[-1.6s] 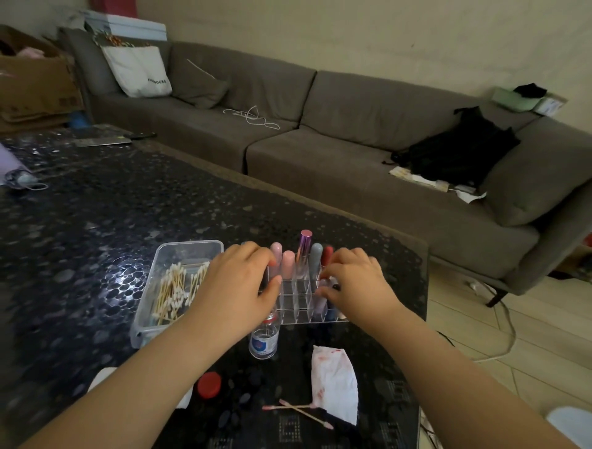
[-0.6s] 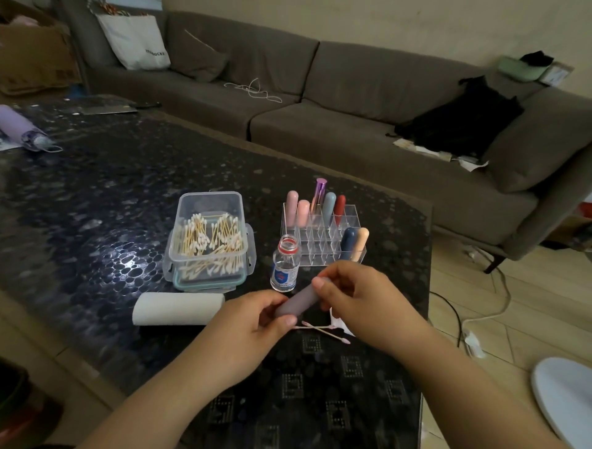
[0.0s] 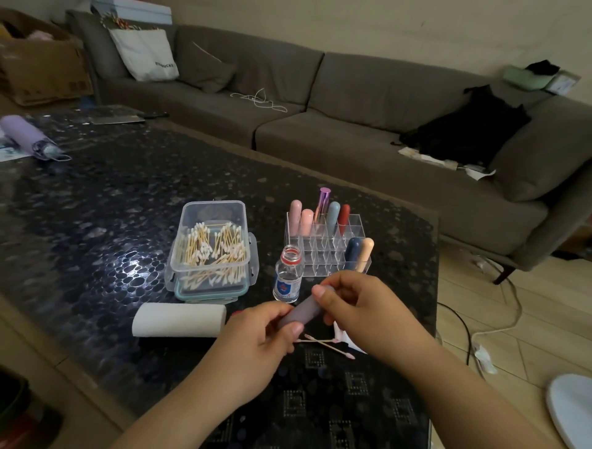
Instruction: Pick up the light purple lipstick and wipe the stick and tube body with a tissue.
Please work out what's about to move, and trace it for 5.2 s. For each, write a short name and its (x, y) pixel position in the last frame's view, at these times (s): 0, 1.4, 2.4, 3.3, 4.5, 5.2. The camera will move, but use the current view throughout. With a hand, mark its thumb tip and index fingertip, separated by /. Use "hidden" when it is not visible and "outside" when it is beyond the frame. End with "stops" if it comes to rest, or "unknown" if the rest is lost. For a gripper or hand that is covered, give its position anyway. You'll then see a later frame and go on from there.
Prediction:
light purple lipstick: (297, 316) (297, 286) (305, 285) (313, 289) (314, 291) (310, 279)
light purple lipstick cap: (316, 299) (323, 314) stops
left hand: (301, 321)/(308, 321) (302, 306)/(302, 294) (315, 296)/(308, 312) (327, 313)/(321, 299) (302, 277)/(343, 306) (323, 304)/(312, 297)
right hand: (312, 285)/(313, 293) (314, 283)/(301, 264) (319, 273)/(300, 263) (329, 271)/(308, 265) (332, 269)/(308, 265) (325, 266)/(302, 263)

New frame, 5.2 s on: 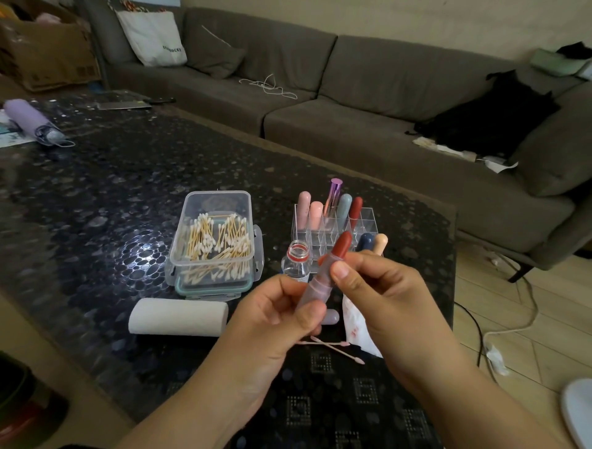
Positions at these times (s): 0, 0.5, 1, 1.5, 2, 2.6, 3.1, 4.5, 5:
light purple lipstick: (320, 282) (324, 285) (316, 278) (349, 284) (344, 275) (344, 273) (344, 272) (350, 282) (348, 280)
stained white tissue: (359, 329) (359, 329) (365, 322) (383, 304) (371, 320) (375, 301) (366, 305) (364, 295) (364, 294)
left hand: (336, 315)/(322, 303) (316, 280)/(341, 305) (317, 299)/(329, 299) (352, 307)/(358, 298) (349, 295)/(363, 297) (349, 290)/(361, 285) (354, 286)/(365, 279) (344, 290)/(370, 300) (338, 285)/(356, 299)
right hand: (337, 269)/(311, 263) (342, 269)/(315, 259) (363, 313)/(377, 306) (377, 302)/(383, 316) (376, 309)/(365, 307) (365, 272)/(342, 267) (367, 277)/(333, 266) (351, 259)/(326, 276) (359, 255)/(333, 283)

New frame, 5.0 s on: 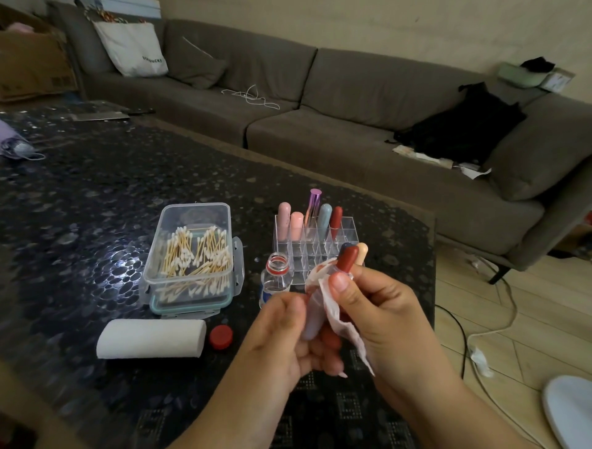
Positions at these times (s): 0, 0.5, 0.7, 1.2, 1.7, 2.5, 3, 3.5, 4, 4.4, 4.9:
light purple lipstick: (324, 294) (324, 291) (327, 293) (327, 294) (334, 282) (337, 281) (335, 284) (327, 280) (326, 284) (313, 281) (279, 295)
stained white tissue: (337, 310) (339, 308) (337, 307) (336, 308) (340, 309) (342, 309) (343, 318) (334, 319) (335, 323) (337, 328) (356, 328)
left hand: (312, 300)/(333, 313) (336, 320)/(322, 309) (313, 298)/(336, 327) (306, 284)/(335, 320) (326, 307)/(322, 301) (326, 306)/(326, 318) (321, 303)/(336, 324) (341, 308)/(324, 304) (336, 321)/(324, 305) (322, 306)/(324, 289) (291, 318)/(286, 304)
right hand: (331, 270)/(309, 297) (329, 272)/(315, 295) (329, 269)/(316, 298) (330, 271)/(318, 302) (331, 272)/(311, 279) (332, 275)/(311, 296) (324, 274)/(309, 303) (323, 275)/(302, 290) (319, 288)/(303, 295) (326, 285)/(325, 298) (353, 307)/(344, 298)

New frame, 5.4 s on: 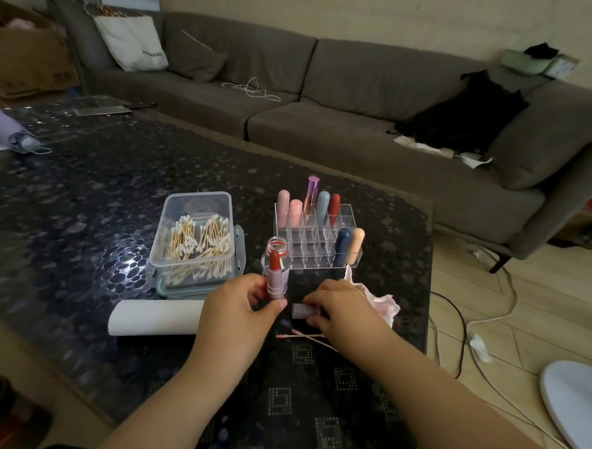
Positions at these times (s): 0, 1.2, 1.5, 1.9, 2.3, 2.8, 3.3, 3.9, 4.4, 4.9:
light purple lipstick: (275, 280) (293, 294) (291, 291) (297, 287) stops
light purple lipstick cap: (304, 311) (341, 313) (336, 317) (323, 331) (306, 324) (340, 327) (380, 379) hidden hidden hidden
stained white tissue: (377, 302) (377, 302) (377, 302) (377, 302) (355, 304) (366, 297) (362, 323) (325, 323) (291, 336) (286, 363)
left hand: (288, 298)/(284, 293) (301, 297)/(290, 291) (303, 301)/(289, 291) (299, 317)/(305, 320) (303, 321)/(309, 305) (324, 317)/(328, 309) (349, 327)/(349, 321) (292, 309)/(314, 302) (246, 307)/(278, 296) (273, 318)/(301, 308)
right hand: (304, 308)/(293, 288) (324, 319)/(321, 303) (320, 322)/(319, 307) (310, 340)/(306, 320) (344, 300)/(340, 275) (368, 294)/(368, 289) (372, 292)/(344, 321) (341, 314)/(327, 308) (303, 323)/(292, 322) (292, 331)/(267, 304)

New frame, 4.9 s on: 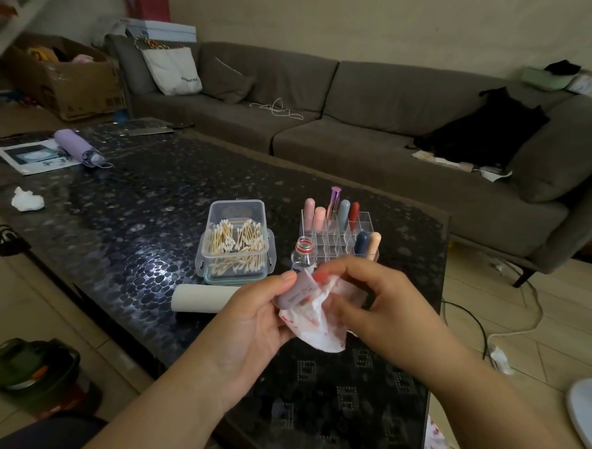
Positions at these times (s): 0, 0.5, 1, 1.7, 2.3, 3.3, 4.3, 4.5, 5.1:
light purple lipstick cap: (297, 290) (311, 283) (306, 281) (312, 307) (310, 304) (318, 298) (319, 302) (318, 305) (295, 303)
stained white tissue: (319, 313) (336, 296) (331, 283) (337, 306) (331, 296) (335, 289) (335, 287) (338, 296) (364, 285)
left hand: (310, 282)/(329, 278) (322, 287)/(324, 279) (314, 287)/(319, 277) (332, 321)/(332, 301) (325, 302)/(311, 299) (321, 290)/(317, 287) (311, 289)/(316, 295) (315, 308)/(313, 299) (297, 304)/(303, 293)
right hand: (321, 299)/(305, 274) (333, 276)/(332, 276) (330, 276)/(311, 272) (322, 312)/(319, 309) (321, 303)/(318, 298) (326, 297)/(322, 293) (326, 297)/(325, 294) (328, 301)/(324, 294) (361, 293)/(365, 284)

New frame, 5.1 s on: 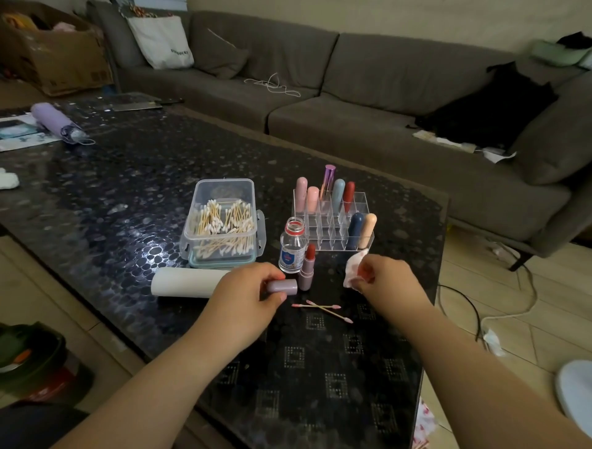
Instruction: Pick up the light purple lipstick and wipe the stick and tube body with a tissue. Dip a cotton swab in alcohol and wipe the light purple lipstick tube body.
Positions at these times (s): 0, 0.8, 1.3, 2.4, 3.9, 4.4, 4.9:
light purple lipstick: (307, 268) (307, 268) (307, 268) (309, 261) (305, 235) stops
pink-stained cotton swab: (329, 312) (323, 300) (344, 266) (375, 241) hidden hidden hidden
left hand: (285, 289)/(291, 277) (289, 285)/(290, 270) (290, 285)/(293, 270) (322, 266)/(311, 263) (319, 264)/(321, 247) (326, 261)/(320, 242) (326, 257)/(320, 241)
right hand: (354, 277)/(358, 267) (326, 304)/(326, 305) (337, 280)/(338, 276) (360, 259)/(358, 262) (345, 229)/(340, 230) (352, 229)/(346, 231) (350, 227)/(342, 226)

